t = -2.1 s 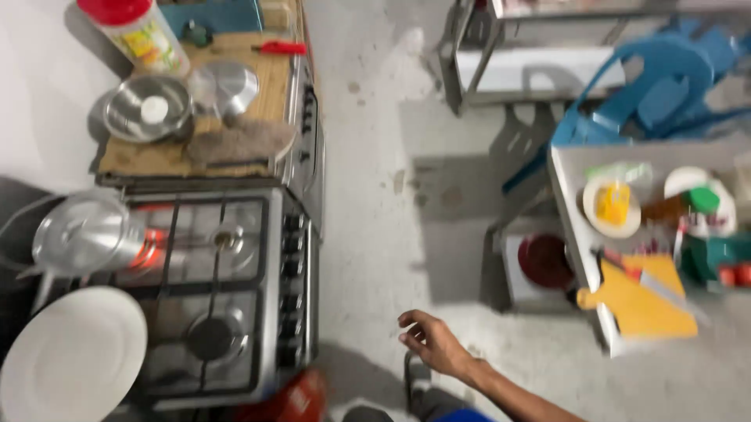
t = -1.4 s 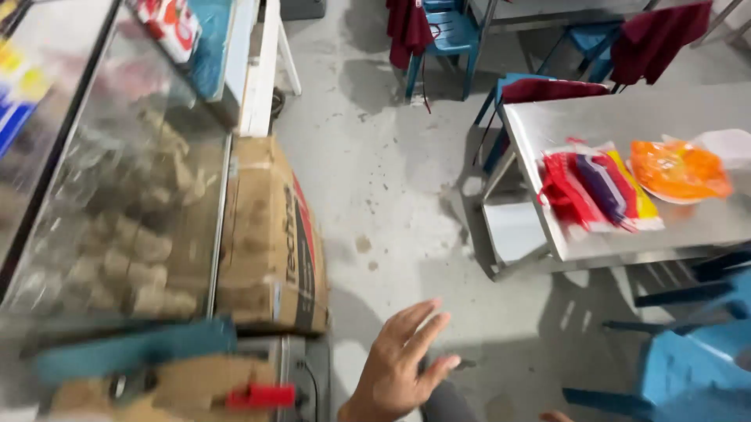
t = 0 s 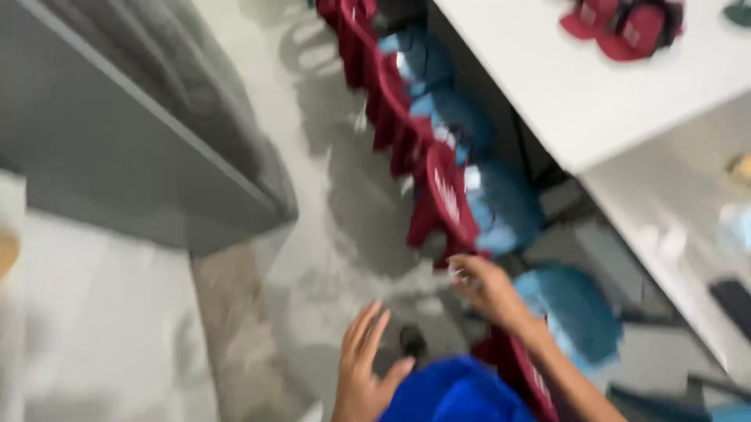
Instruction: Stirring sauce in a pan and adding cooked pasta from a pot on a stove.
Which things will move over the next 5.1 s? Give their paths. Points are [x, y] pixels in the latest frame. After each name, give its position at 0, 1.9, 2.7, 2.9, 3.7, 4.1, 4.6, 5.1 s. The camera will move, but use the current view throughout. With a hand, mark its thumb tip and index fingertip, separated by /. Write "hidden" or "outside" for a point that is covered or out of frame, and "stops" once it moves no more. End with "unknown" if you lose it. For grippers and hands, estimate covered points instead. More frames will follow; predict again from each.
left hand: [408, 355]/[385, 312] outside outside outside outside outside outside outside
right hand: [455, 282]/[453, 264] outside outside outside outside outside outside outside

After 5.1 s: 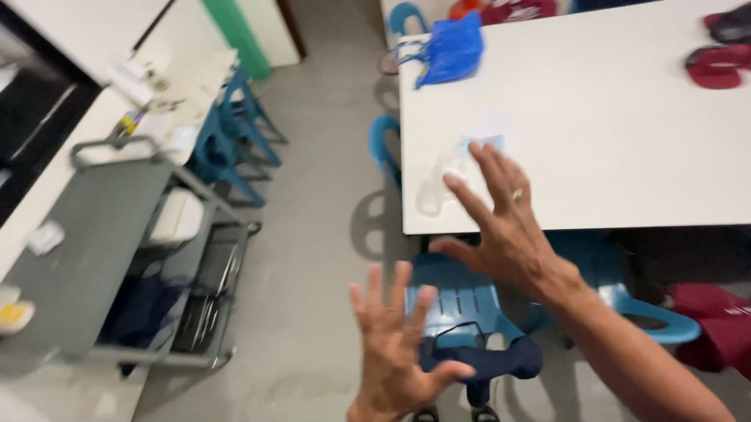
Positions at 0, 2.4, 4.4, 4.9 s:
left hand: [470, 370]/[427, 288] outside/[323, 396] [181, 163]/[206, 143] [215, 37]/[225, 24]
right hand: [431, 243]/[449, 180] [342, 246]/[288, 196] [239, 70]/[210, 38] outside

